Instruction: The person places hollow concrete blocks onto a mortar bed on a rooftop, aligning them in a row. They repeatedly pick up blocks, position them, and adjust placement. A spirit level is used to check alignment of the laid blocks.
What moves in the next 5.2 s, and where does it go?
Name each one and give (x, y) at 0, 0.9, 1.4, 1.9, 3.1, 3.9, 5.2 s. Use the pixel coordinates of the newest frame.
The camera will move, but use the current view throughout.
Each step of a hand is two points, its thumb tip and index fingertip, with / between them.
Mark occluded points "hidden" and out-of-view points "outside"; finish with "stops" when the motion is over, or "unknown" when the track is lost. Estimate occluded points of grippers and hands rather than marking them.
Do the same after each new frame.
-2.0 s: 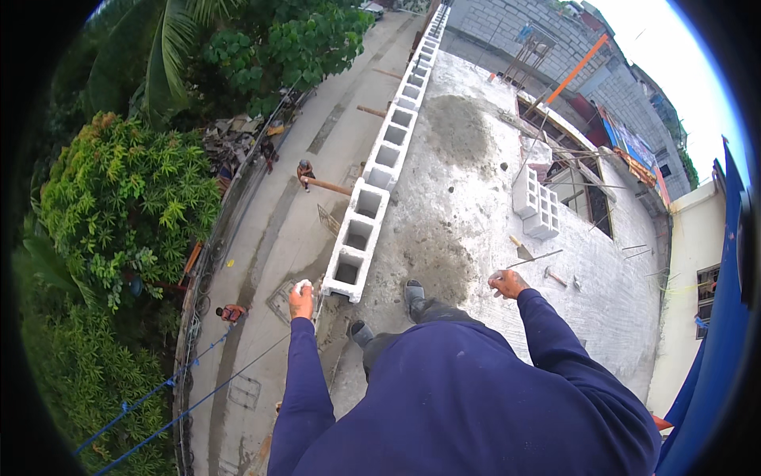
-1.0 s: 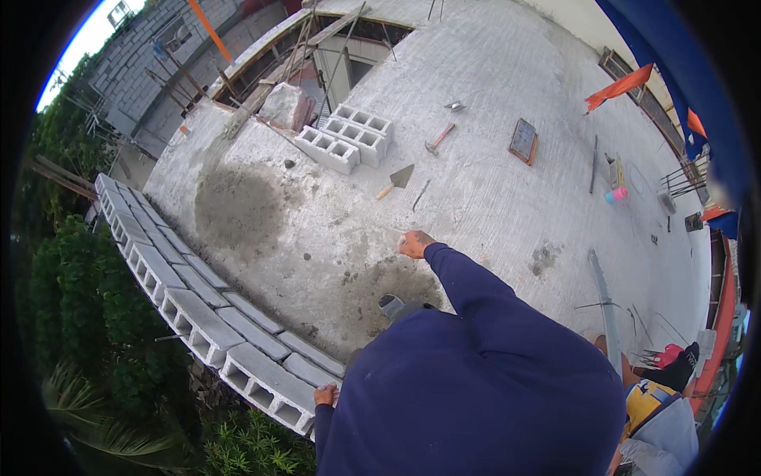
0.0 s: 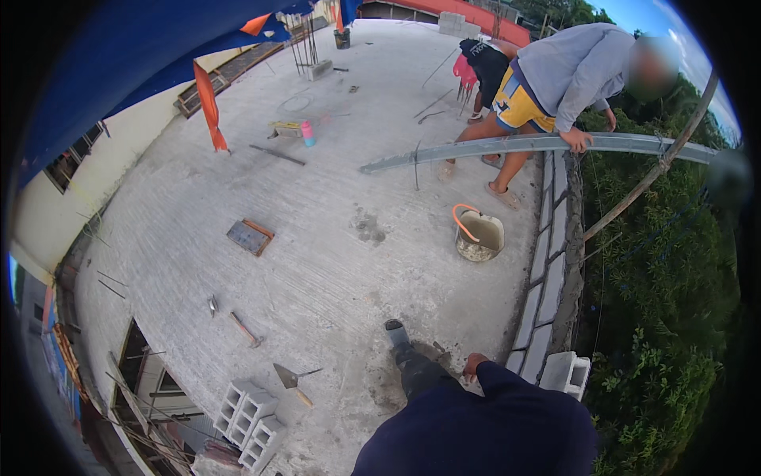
yellow spirit level: (288, 125) (288, 125) (288, 125) (285, 130) (246, 199) (197, 462) outside
left hand: (315, 442)/(318, 447) (272, 269)/(274, 271) (251, 172)/(253, 176) (302, 154)/(305, 160) (342, 210)/(346, 214) (415, 286)/(415, 283) outside
right hand: (465, 370)/(470, 369) (375, 205)/(386, 209) (308, 109)/(311, 111) (293, 133)/(298, 130) (252, 184)/(251, 186) (215, 456)/(212, 458) outside

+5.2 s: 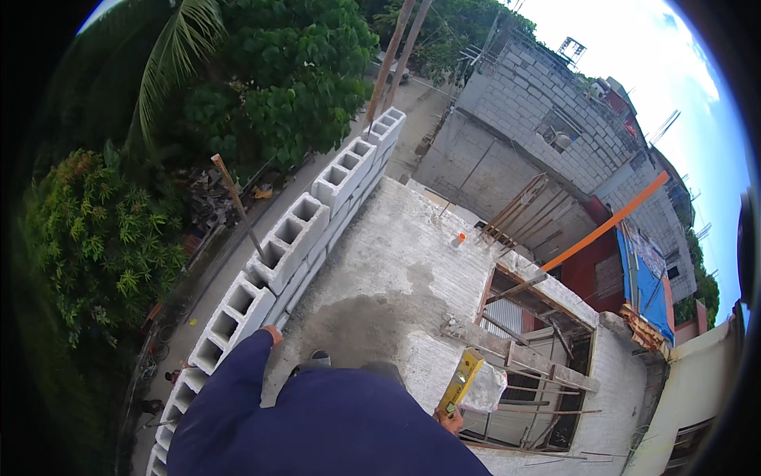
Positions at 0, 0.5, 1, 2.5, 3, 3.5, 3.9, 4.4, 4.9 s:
yellow spirit level: (455, 392) (498, 193) (432, 71) (417, 55) stops
left hand: (280, 342)/(279, 338) (329, 272)/(329, 274) (354, 270)/(354, 274) (374, 242)/(373, 246) stops
right hand: (438, 410)/(444, 406) (483, 201)/(487, 200) (425, 80)/(427, 79) (410, 62)/(412, 60) stops

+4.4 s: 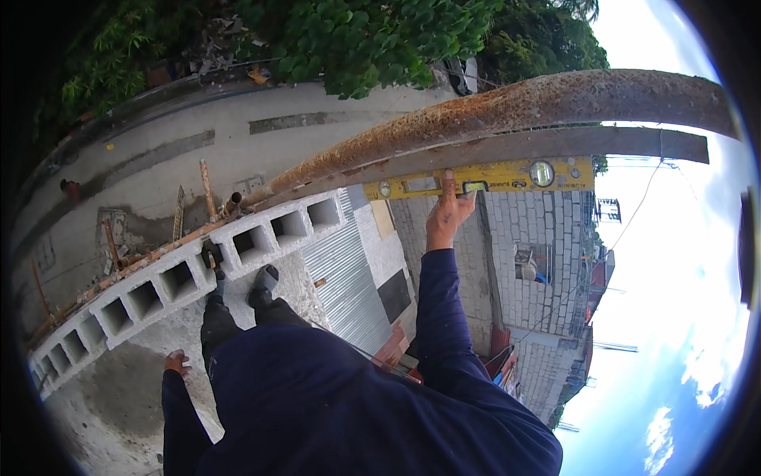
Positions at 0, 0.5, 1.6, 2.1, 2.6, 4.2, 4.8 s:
yellow spirit level: (477, 178) (477, 178) (477, 175) (374, 327) (304, 396) (135, 461) outside
left hand: (180, 352)/(181, 350) (181, 352)/(183, 350) (178, 348)/(179, 346) (165, 345)/(167, 346) (172, 324)/(173, 317) (240, 461)/(238, 457) outside
right hand: (447, 174)/(460, 168) (448, 174)/(461, 168) (450, 174)/(457, 170) (352, 337)/(358, 330) (297, 408)/(302, 402) (135, 456)/(125, 452) outside

